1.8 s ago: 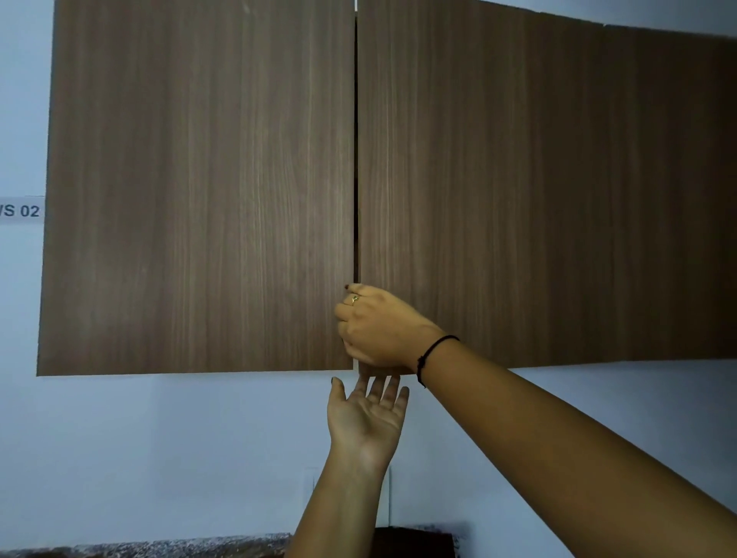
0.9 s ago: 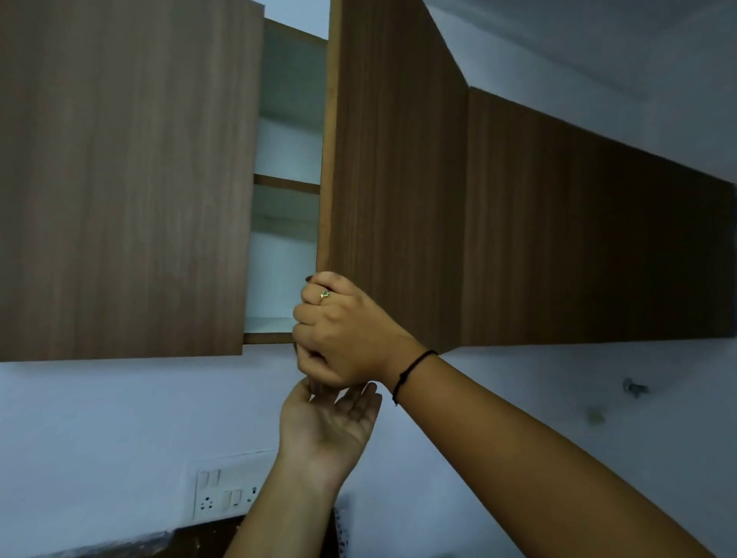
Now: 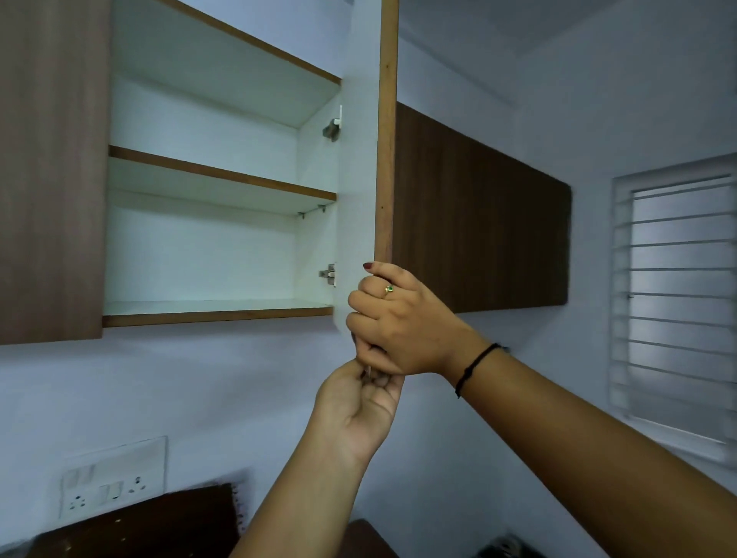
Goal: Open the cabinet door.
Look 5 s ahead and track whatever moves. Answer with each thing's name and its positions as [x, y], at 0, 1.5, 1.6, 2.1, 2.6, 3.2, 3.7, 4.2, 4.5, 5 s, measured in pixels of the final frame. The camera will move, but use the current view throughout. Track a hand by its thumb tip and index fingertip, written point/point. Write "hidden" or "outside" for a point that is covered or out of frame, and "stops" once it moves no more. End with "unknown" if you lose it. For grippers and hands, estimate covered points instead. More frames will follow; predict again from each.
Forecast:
wood-grain cabinet door: [368, 155] [412, 182] [414, 182] [417, 180] [408, 200] [408, 200] [408, 200] [408, 200] [408, 200] hidden
wood-grain cabinet door: [52, 163] [52, 163] [52, 163] [52, 163] [52, 163] [52, 163] [52, 163] [52, 163] outside outside
left hand: [376, 356]/[393, 339] [462, 340]/[496, 340] [461, 340]/[496, 340] [423, 342]/[446, 346] [327, 351]/[353, 350] [82, 356]/[136, 349] [12, 305]/[36, 287] [92, 329]/[114, 293] [107, 319]/[130, 293] [98, 309]/[83, 297]
right hand: [355, 319]/[367, 318] [511, 339]/[483, 307] [507, 339]/[482, 306] [469, 337]/[458, 309] [400, 351]/[390, 324] [206, 368]/[207, 334] [93, 360]/[121, 313] [83, 357]/[104, 345] [73, 359]/[85, 343] [68, 331]/[72, 331]

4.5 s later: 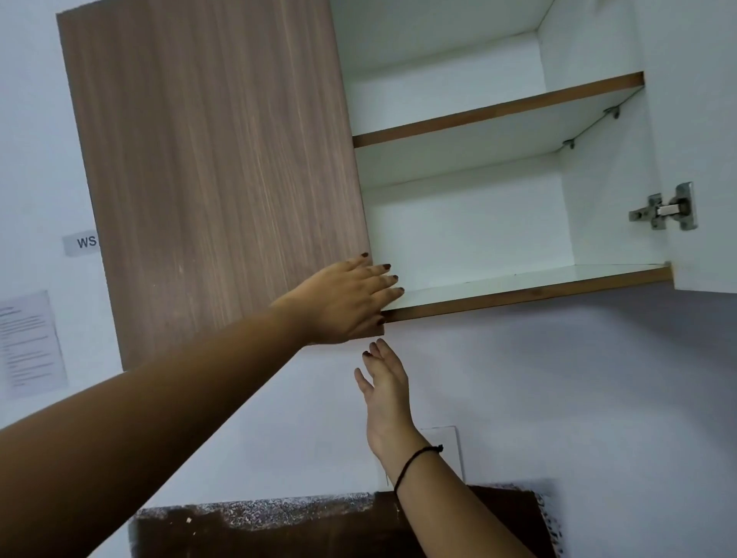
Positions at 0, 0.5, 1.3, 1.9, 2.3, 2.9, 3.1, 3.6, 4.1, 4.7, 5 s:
wood-grain cabinet door: [225, 173] [226, 168] [190, 162] outside outside outside outside outside outside hidden hidden
left hand: [386, 316]/[400, 285] [377, 306]/[363, 295] [333, 329]/[329, 311] [70, 407]/[109, 370] outside outside outside outside outside outside outside
right hand: [368, 357]/[374, 340] [359, 329]/[362, 329] [302, 371]/[321, 379] [64, 478]/[104, 478] outside outside outside outside outside outside outside

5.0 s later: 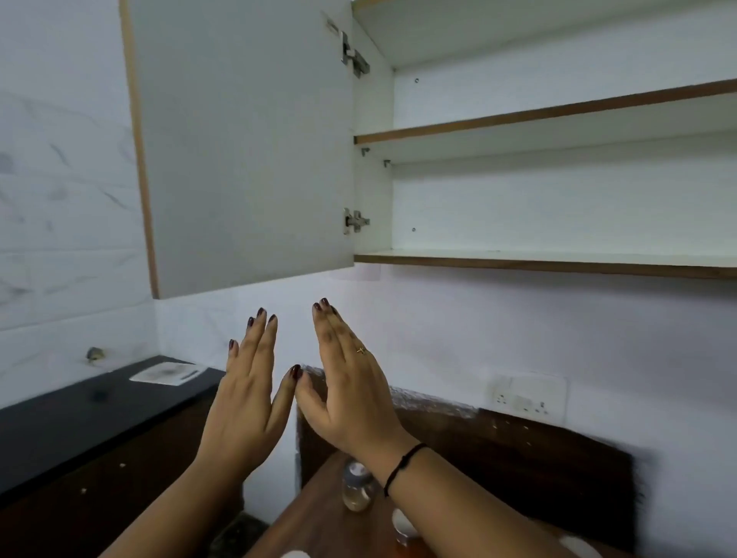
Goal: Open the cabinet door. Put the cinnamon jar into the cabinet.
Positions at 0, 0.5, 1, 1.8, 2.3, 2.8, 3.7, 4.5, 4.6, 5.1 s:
cinnamon jar with silver lid: hidden outside outside outside outside outside [474, 549] [503, 553] [508, 555] outside
left hand: [296, 367]/[275, 316] [394, 408]/[377, 362] [402, 456]/[388, 420] [436, 498]/[435, 478] [451, 545]/[441, 521] outside/[453, 553] [472, 520]/[472, 528] [477, 530]/[506, 546] [479, 529]/[513, 550] [499, 532]/[533, 550]
right hand: [298, 369]/[314, 306] [400, 408]/[416, 359] [482, 473]/[492, 440] [486, 519]/[492, 499] outside/[479, 529] outside/[483, 552] [468, 554]/[493, 526] outside/[528, 544] outside/[534, 551] outside

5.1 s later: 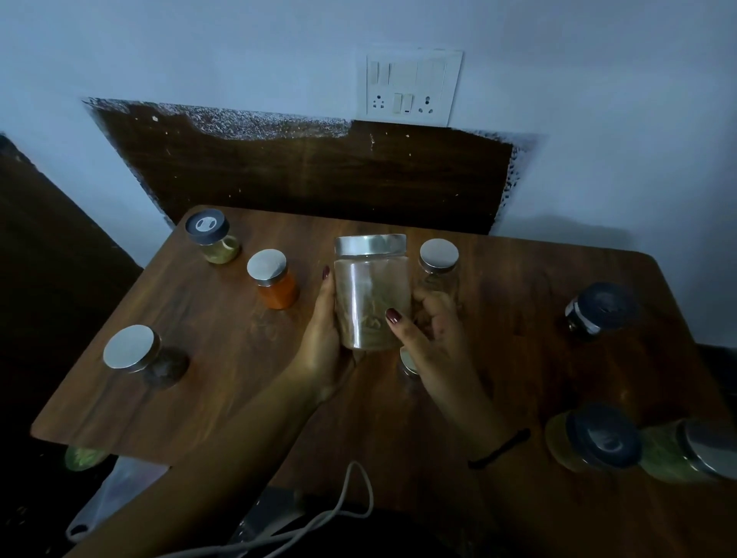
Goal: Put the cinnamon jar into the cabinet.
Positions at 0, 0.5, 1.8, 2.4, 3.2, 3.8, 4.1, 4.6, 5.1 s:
cinnamon jar with silver lid: [372, 292] [366, 281] [349, 273] [428, 281] [370, 239] [252, 18] outside outside hidden
left hand: [332, 273]/[378, 277] [339, 263]/[370, 265] [327, 248]/[364, 263] [400, 262]/[435, 284] [326, 207]/[386, 226] [188, 20]/[219, 25] outside outside unknown
right hand: [387, 311]/[394, 288] [353, 309]/[389, 275] [347, 288]/[378, 284] [436, 301]/[454, 288] [387, 263]/[411, 231] [263, 96]/[309, 23] outside outside unknown

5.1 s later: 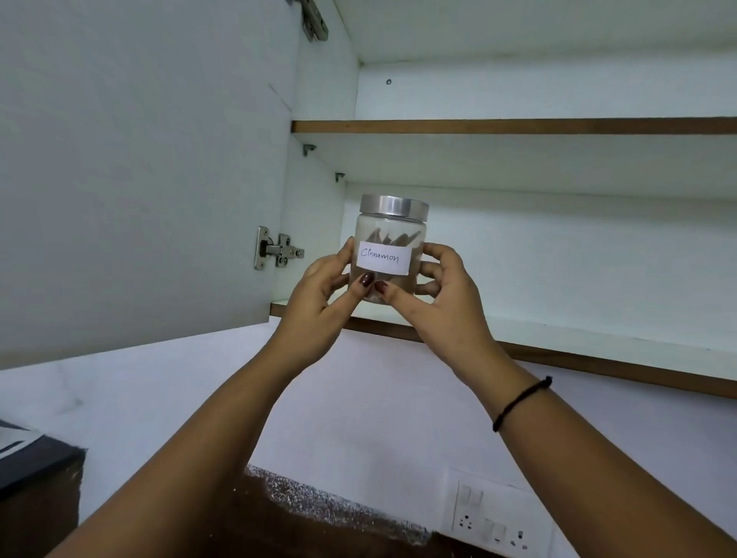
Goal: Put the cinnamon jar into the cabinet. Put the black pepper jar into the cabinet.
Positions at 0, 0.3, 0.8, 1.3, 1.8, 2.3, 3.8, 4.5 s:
cinnamon jar with silver lid: [387, 250] [369, 269] [340, 275] [329, 274] [328, 273] [324, 278] stops
left hand: [365, 275]/[354, 235] [351, 289]/[342, 261] [325, 296]/[312, 287] [312, 298]/[306, 299] [312, 295]/[296, 268] [315, 304]/[310, 288] outside outside
right hand: [380, 280]/[416, 242] [360, 293]/[393, 261] [331, 294]/[360, 272] [320, 292]/[348, 270] [317, 290]/[355, 277] [334, 313]/[341, 291] outside outside

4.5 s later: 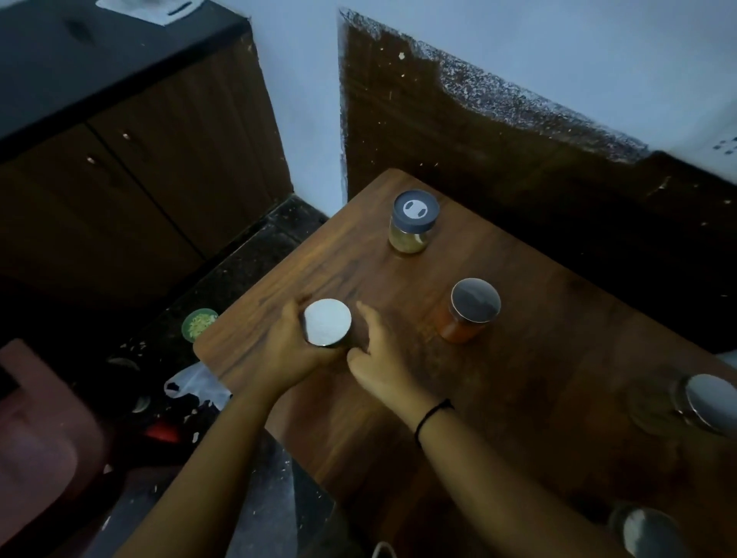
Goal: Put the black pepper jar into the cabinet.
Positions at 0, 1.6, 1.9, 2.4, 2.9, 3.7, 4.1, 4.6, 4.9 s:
black pepper jar with silver lid: [327, 328] outside outside outside outside hidden hidden hidden hidden
right hand: [351, 349]/[357, 300] outside unknown

